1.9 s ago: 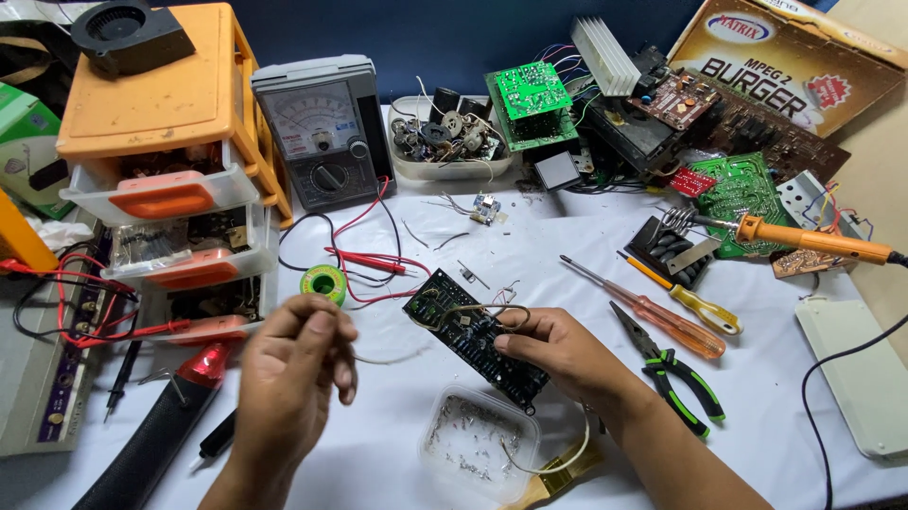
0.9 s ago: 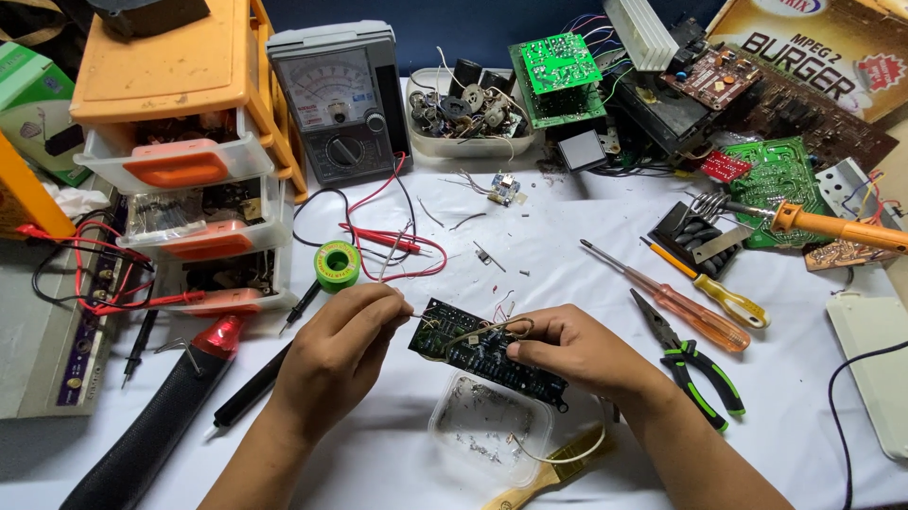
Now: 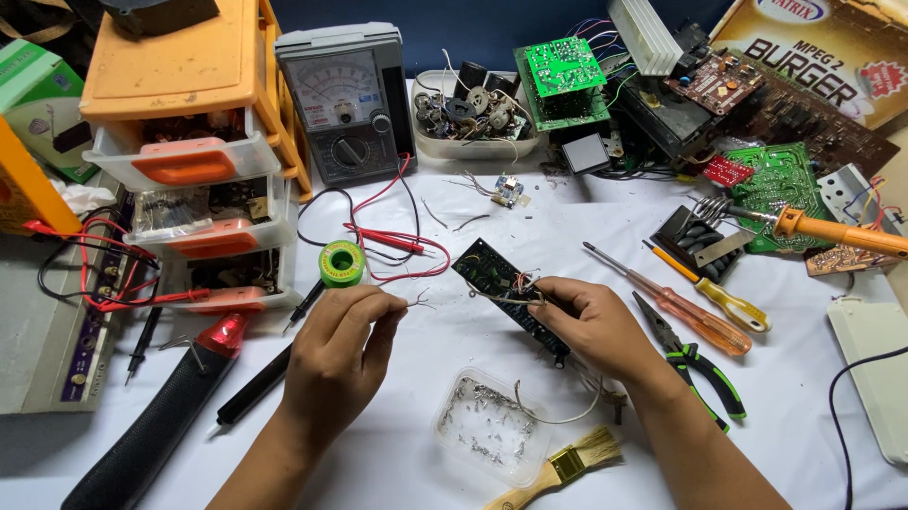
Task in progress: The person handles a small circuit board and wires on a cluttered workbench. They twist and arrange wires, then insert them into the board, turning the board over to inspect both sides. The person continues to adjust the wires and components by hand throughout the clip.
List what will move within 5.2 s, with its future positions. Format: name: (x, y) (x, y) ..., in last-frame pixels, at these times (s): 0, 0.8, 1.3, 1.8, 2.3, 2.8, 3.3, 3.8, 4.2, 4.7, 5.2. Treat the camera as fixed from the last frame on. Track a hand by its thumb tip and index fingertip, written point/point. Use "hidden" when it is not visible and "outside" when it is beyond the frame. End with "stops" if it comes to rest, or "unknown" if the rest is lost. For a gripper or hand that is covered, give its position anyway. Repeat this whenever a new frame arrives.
black circuit board with attached wires: (511, 297) (499, 293) (484, 314) (486, 317) (484, 317) (483, 327) stops
short gray wire with stripped ends: (383, 288) (406, 287) (409, 288) (422, 292) (423, 296) stops
left hand: (395, 308)/(398, 303) (433, 311)/(428, 296) (445, 313)/(441, 301) (457, 326)/(459, 311) (459, 328)/(458, 312) (458, 326)/(455, 308) (458, 328)/(457, 310) (458, 328)/(455, 311) (459, 331)/(458, 312) (460, 329)/(455, 303) (460, 327)/(458, 297)
right hand: (532, 305)/(525, 312) (530, 309)/(500, 290) (525, 328)/(492, 295) (523, 339)/(489, 298) (520, 340)/(487, 298) (524, 335)/(483, 307) (526, 334)/(484, 308) (525, 333)/(482, 308) (523, 337)/(485, 303) (520, 343)/(485, 307) (521, 345)/(489, 307)

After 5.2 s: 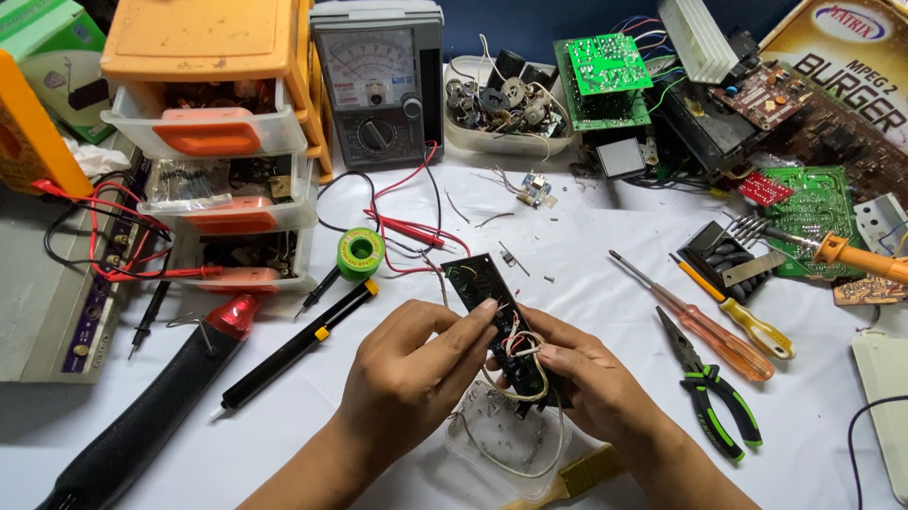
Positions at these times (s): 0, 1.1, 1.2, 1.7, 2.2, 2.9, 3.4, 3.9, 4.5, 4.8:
black circuit board with attached wires: (505, 331) (503, 334) (503, 334) (503, 335) (530, 297) (524, 321) (532, 319) stops
short gray wire with stripped ends: (444, 297) (442, 297) (442, 296) (439, 294) (421, 270) (454, 283) (481, 305) stops
left hand: (486, 331)/(490, 300) (483, 333)/(486, 304) (485, 333)/(488, 303) (484, 333)/(486, 305) (443, 304)/(445, 292) (465, 322)/(479, 322) (483, 350)/(494, 344) (485, 356)/(501, 353) (486, 353)/(498, 347) (496, 358)/(500, 347)
right hand: (541, 352)/(508, 308) (538, 355)/(504, 314) (537, 354)/(503, 313) (537, 355)/(502, 315) (567, 314)/(535, 298) (562, 310)/(551, 294) (530, 354)/(526, 344) (525, 352)/(529, 357) stops

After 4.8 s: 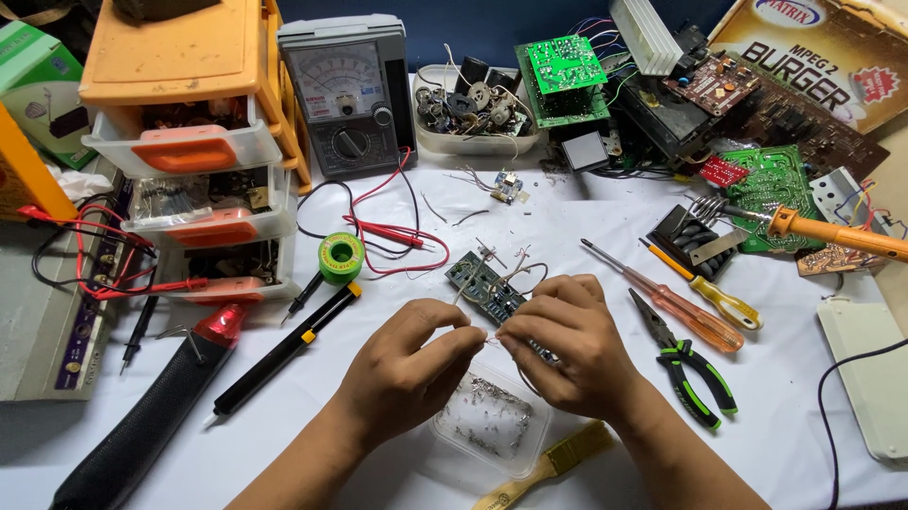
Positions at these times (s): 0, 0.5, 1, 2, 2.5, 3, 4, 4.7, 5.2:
black circuit board with attached wires: (501, 300) (501, 300) (501, 300) (501, 300) (497, 310) (519, 268) (571, 220) (551, 233) (545, 235)
short gray wire with stripped ends: (457, 299) (443, 293) (448, 305) (395, 275) (373, 276) (386, 291) (506, 182) (539, 229) (536, 229)
left hand: (473, 343)/(477, 332) (469, 335)/(469, 324) (474, 335)/(479, 327) (432, 303)/(433, 292) (422, 300)/(421, 290) (422, 301)/(421, 296) (516, 207)/(514, 198) (533, 234)/(525, 236) (532, 234)/(516, 244)
right hand: (502, 335)/(505, 337) (489, 333)/(493, 321) (486, 324)/(494, 326) (527, 305)/(543, 297) (512, 332)/(530, 300) (541, 296)/(541, 266) (597, 273)/(571, 251) (582, 301)/(558, 253) (582, 302)/(557, 253)

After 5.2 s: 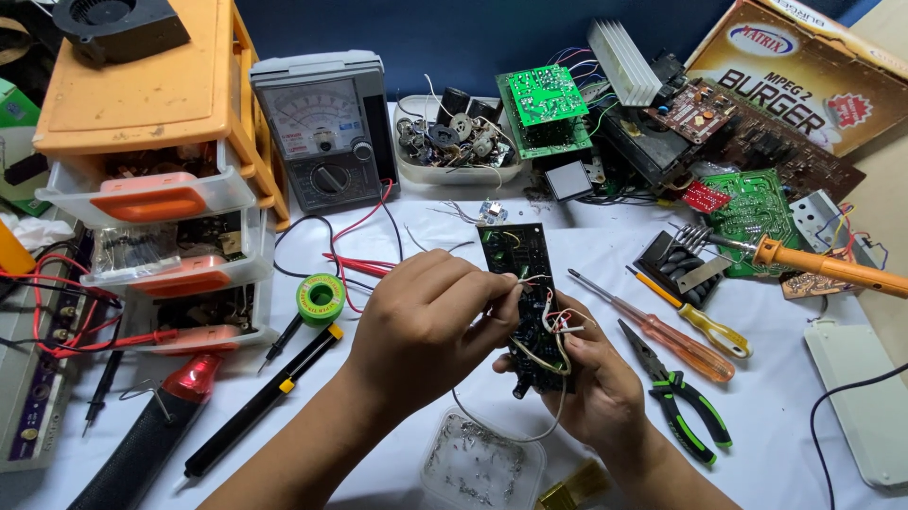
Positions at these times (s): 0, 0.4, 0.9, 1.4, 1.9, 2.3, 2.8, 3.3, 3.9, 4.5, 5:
left hand: (515, 285)/(498, 296) (505, 281)/(499, 287) (502, 286)/(480, 313) (516, 295)/(490, 318) (514, 292)/(482, 326) (515, 292)/(480, 328) (515, 291)/(481, 328) (514, 291)/(479, 331) (514, 291)/(481, 330) (525, 293)/(498, 317) (530, 294)/(523, 286)
right hand: (570, 343)/(542, 291) (565, 345)/(545, 288) (563, 350)/(544, 287) (560, 355)/(543, 293) stops

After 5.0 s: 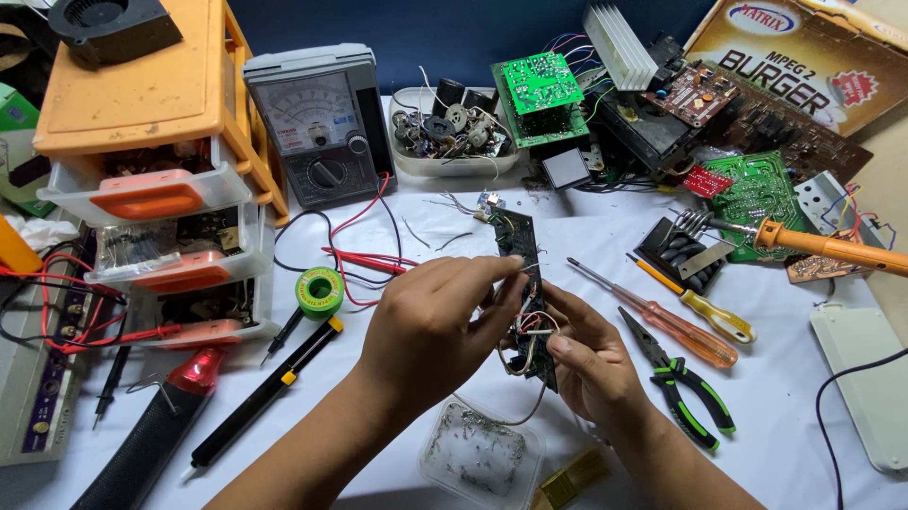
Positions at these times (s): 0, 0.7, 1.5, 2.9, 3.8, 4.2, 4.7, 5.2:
short gray wire with stripped ends: (524, 269) (525, 271) (488, 296) (490, 303) hidden hidden hidden hidden
left hand: (522, 280)/(514, 272) (521, 283)/(517, 276) (531, 292)/(529, 283) (533, 288)/(531, 280) (520, 285)/(515, 300) (514, 286)/(507, 299) (508, 290)/(500, 297) (505, 307)/(497, 307)
right hand: (553, 343)/(535, 282) (551, 344)/(542, 281) (543, 343)/(549, 273) (541, 346)/(544, 289) (537, 353)/(539, 290) (534, 356)/(536, 291) stops

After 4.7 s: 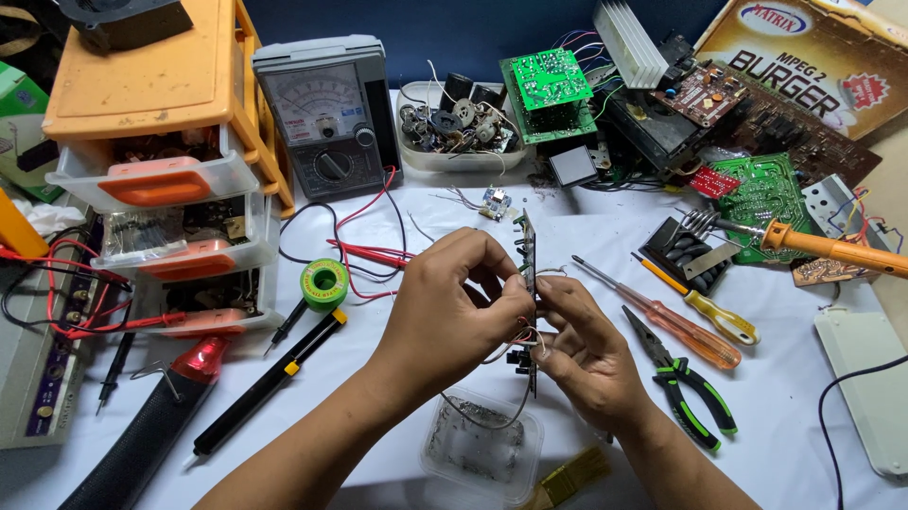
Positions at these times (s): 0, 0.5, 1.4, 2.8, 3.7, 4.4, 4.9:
black circuit board with attached wires: (529, 302) (525, 303) (524, 311) (491, 249) (469, 252) stops
left hand: (515, 283)/(507, 290) (511, 301)/(503, 300) (507, 287)/(499, 295) (458, 219)/(465, 200) (448, 218)/(452, 201) (439, 222)/(453, 208) (436, 222)/(450, 210)
right hand: (535, 351)/(538, 288) (535, 353)/(534, 292) (543, 352)/(530, 290) (518, 286)/(501, 206) (488, 291)/(473, 215) (488, 295)/(473, 217) (485, 298)/(470, 220)

